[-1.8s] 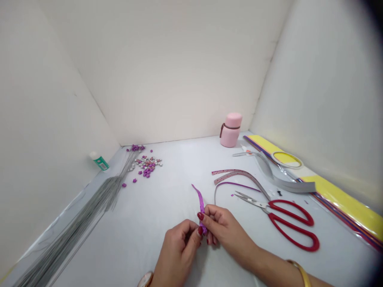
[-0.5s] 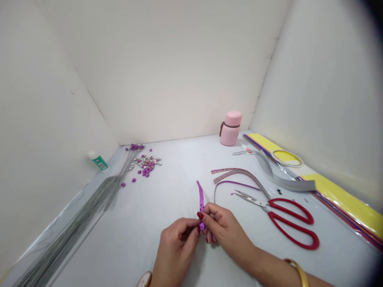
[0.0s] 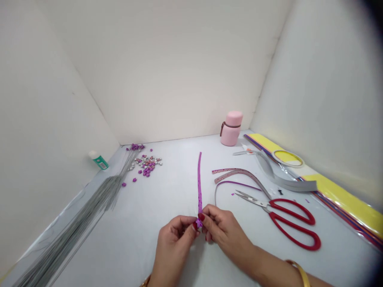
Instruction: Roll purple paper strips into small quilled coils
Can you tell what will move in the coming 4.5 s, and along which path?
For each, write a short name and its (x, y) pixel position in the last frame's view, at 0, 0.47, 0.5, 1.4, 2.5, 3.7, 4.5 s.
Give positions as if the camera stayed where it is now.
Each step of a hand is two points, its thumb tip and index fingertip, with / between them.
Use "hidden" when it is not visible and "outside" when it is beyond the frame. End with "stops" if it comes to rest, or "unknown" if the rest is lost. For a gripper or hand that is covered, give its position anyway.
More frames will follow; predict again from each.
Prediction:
purple paper strip: (200, 203) (201, 204) (201, 203) (201, 207) (200, 208) (194, 213) (195, 211)
left hand: (200, 225)/(202, 226) (202, 225)/(204, 226) (202, 224)/(204, 225) (197, 228)/(203, 229) (204, 223)/(205, 236) (201, 222)/(201, 231) (195, 219)/(197, 229)
right hand: (201, 215)/(204, 228) (203, 217)/(208, 231) (204, 216)/(207, 230) (202, 214)/(205, 230) (200, 216)/(204, 230) (203, 219)/(196, 224) (198, 221)/(192, 225)

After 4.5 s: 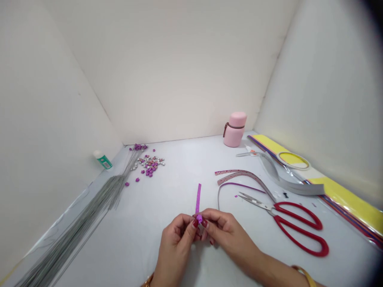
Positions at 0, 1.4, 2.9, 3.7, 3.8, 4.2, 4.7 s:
purple paper strip: (198, 212) (195, 216) (195, 218) (188, 213) (190, 212) (197, 213) (200, 211)
left hand: (198, 220)/(200, 231) (197, 219)/(199, 220) (195, 220)/(196, 218) (192, 230)/(207, 222) (193, 231)/(207, 220) (199, 221)/(203, 225) (194, 221)/(199, 223)
right hand: (200, 222)/(194, 226) (198, 225)/(199, 233) (198, 225)/(199, 236) (202, 218)/(201, 237) (201, 217)/(200, 236) (199, 221)/(200, 233) (198, 224)/(197, 232)

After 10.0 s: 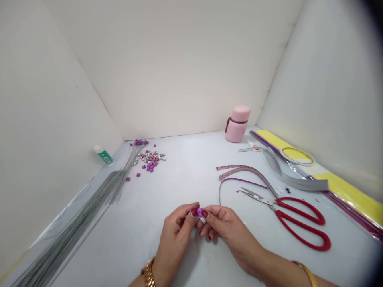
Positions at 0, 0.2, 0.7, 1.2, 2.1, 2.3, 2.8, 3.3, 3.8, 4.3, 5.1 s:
left hand: (196, 213)/(202, 209) (199, 214)/(203, 215) (197, 213)/(200, 214) (200, 214)/(203, 217) (196, 219)/(206, 216) (200, 217)/(206, 213) (198, 211)/(201, 213) (199, 218)/(207, 211) (201, 213)/(204, 215) (196, 208)/(197, 210) (194, 213)/(201, 214)

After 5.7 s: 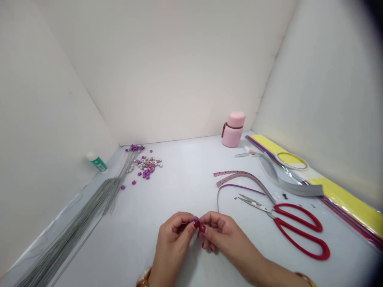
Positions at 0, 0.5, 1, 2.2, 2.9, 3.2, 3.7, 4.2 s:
left hand: (195, 222)/(199, 225) (199, 224)/(200, 227) (201, 227)/(201, 226) (201, 223)/(206, 226) (198, 224)/(199, 222) (198, 224)/(198, 222) (201, 228)/(200, 225) (203, 229)/(203, 228)
right hand: (199, 225)/(200, 233) (203, 228)/(195, 231) (202, 223)/(200, 237) (202, 222)/(204, 229) (202, 223)/(205, 226) (201, 226)/(205, 229) (201, 224)/(207, 225) (202, 222)/(206, 225)

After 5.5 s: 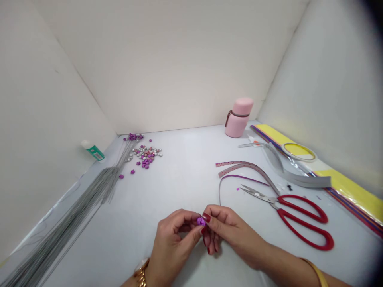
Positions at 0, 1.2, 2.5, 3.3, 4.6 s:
left hand: (203, 225)/(204, 224) (203, 232)/(205, 229) (197, 227)/(203, 242) (200, 224)/(201, 227) (202, 230)/(205, 225)
right hand: (204, 214)/(206, 230) (202, 223)/(208, 231) (203, 220)/(205, 243) (202, 215)/(197, 235) (203, 216)/(206, 223)

